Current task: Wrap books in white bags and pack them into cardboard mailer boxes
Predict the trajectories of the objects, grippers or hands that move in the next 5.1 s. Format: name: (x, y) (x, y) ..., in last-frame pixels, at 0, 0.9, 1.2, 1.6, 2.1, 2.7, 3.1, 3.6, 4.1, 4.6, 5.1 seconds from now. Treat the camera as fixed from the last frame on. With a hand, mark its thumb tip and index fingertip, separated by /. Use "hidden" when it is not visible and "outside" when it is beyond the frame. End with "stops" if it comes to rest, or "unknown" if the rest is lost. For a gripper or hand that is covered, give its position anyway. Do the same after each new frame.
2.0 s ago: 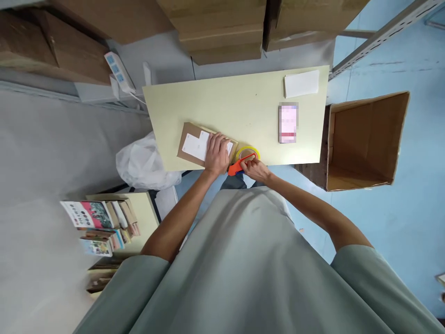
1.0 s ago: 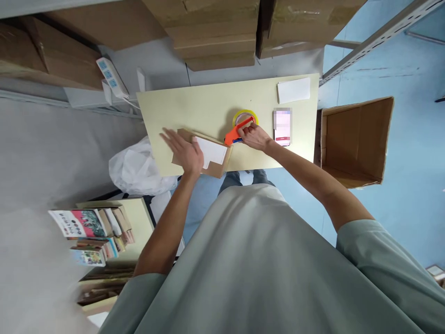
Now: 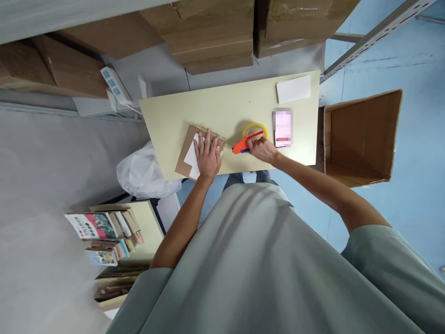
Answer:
small cardboard mailer box: (200, 154) (200, 159) (202, 157) (204, 157) (203, 157) (202, 157) (201, 157) (198, 159) (197, 163) (174, 199) (174, 199)
orange and blue tape dispenser: (250, 139) (242, 149) (239, 161) (260, 147) (248, 137) (249, 134) (245, 132) (248, 138) (244, 110) (235, 27) outside
left hand: (220, 148)/(219, 135) (216, 148)/(215, 138) (222, 156)/(226, 149) (222, 157)/(226, 149) (225, 158)/(228, 150) (226, 160)/(230, 151) (226, 160)/(231, 152) (225, 159)/(230, 150) (225, 161)/(230, 152) (216, 121)/(222, 119) (150, 72)/(173, 60)
right hand: (249, 148)/(248, 140) (247, 154)/(240, 150) (244, 168)/(239, 166) (264, 153)/(258, 148) (249, 146)/(247, 138) (250, 146)/(247, 133) (247, 144)/(244, 131) (245, 148)/(248, 137) unknown

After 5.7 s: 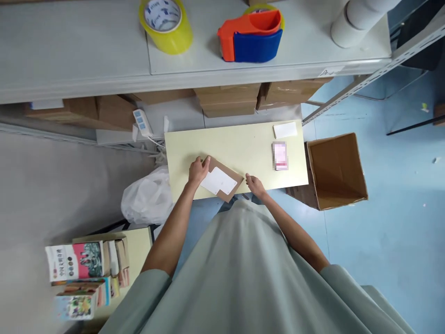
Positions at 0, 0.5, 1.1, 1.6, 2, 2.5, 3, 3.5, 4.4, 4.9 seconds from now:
small cardboard mailer box: (220, 179) (228, 175) (230, 180) (232, 178) (233, 171) (235, 159) (228, 161) stops
white shipping label: hidden hidden hidden hidden hidden hidden hidden hidden (286, 128) (304, 122)
left hand: (209, 158)/(204, 158) (208, 168)/(209, 175) (212, 183)/(214, 183) (223, 180)/(217, 188) (222, 176)/(219, 175) (222, 181)/(217, 165) (261, 148)/(254, 131) (278, 142)/(272, 130) (285, 125)/(282, 129) (290, 133)/(292, 126)
right hand: (244, 171)/(244, 180) (260, 176)/(253, 170) (257, 172)/(255, 172) (243, 174)/(249, 179) (245, 173)/(249, 173) (256, 165)/(257, 158) (296, 129)/(295, 129) (291, 131)/(289, 131) (284, 136)/(287, 127) (313, 120)/(307, 125)

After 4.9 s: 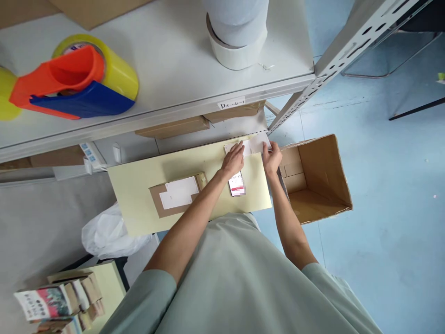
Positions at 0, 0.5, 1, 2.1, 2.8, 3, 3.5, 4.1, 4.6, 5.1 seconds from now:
white shipping label: (258, 143) (261, 144) (265, 156) (115, 242) (53, 265) (48, 266) (23, 289) (67, 260) (43, 273) (72, 261)
left hand: (244, 156)/(247, 145) (246, 160)/(252, 146) (239, 161)/(238, 148) (94, 275)/(107, 272) (21, 306)/(42, 298) (13, 309)/(34, 302) (33, 298)/(46, 295) (81, 256)/(88, 254) (72, 223)/(80, 218) unknown
right hand: (265, 141)/(264, 144) (271, 144)/(268, 151) (276, 159)/(273, 166) (130, 234)/(154, 236) (65, 256)/(103, 252) (61, 256)/(101, 251) outside/(27, 299) (26, 286)/(55, 281) (20, 290)/(68, 274) (61, 273)/(98, 261)

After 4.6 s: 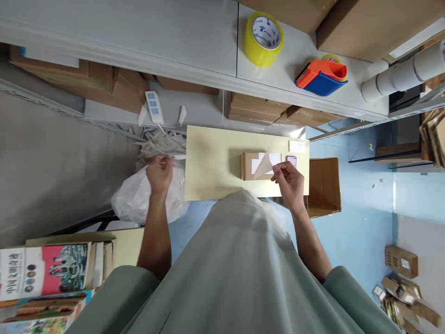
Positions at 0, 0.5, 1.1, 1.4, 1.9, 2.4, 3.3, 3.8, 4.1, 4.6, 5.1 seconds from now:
white shipping label: (264, 166) (269, 167) (300, 161) (291, 164) (283, 170) (270, 174) (262, 165) (265, 165) (263, 165) stops
right hand: (274, 166)/(274, 172) (284, 167)/(282, 172) (294, 170)/(288, 174) (298, 169)/(289, 172) (294, 169)/(288, 173) (281, 172)/(280, 176) (271, 163)/(271, 166) (262, 172)/(258, 160) (264, 175)/(263, 159) stops

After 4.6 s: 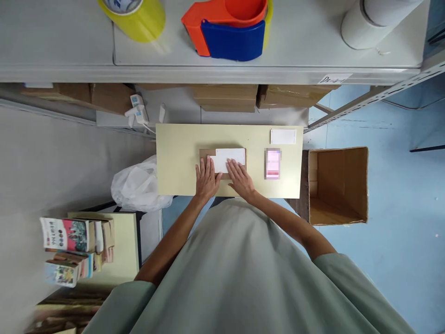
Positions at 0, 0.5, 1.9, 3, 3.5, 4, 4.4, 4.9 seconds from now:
small cardboard mailer box: (222, 163) (222, 163) (248, 216) (335, 188) (320, 169) hidden hidden hidden
left hand: (222, 173)/(212, 158) (228, 180)/(215, 164) (231, 218)/(227, 206) (335, 188)/(334, 179) (318, 170)/(318, 161) (275, 146)/(270, 136) (271, 142)/(268, 132) (273, 138)/(270, 130)
right hand: (229, 182)/(226, 162) (228, 178)/(226, 158) (272, 233)/(278, 214) (340, 205)/(331, 204) unknown

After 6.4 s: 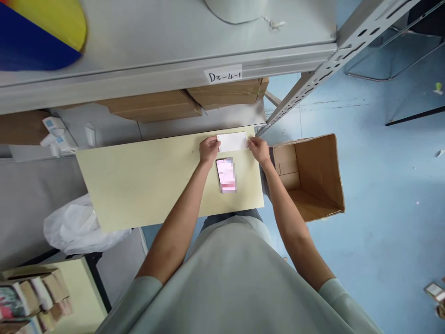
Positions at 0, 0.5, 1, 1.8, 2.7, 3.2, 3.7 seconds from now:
left hand: (223, 140)/(220, 138) (222, 145)/(222, 139) (187, 169)/(186, 160) outside outside outside outside
right hand: (247, 139)/(247, 139) (244, 139)/(246, 140) (230, 157)/(232, 154) outside outside outside outside

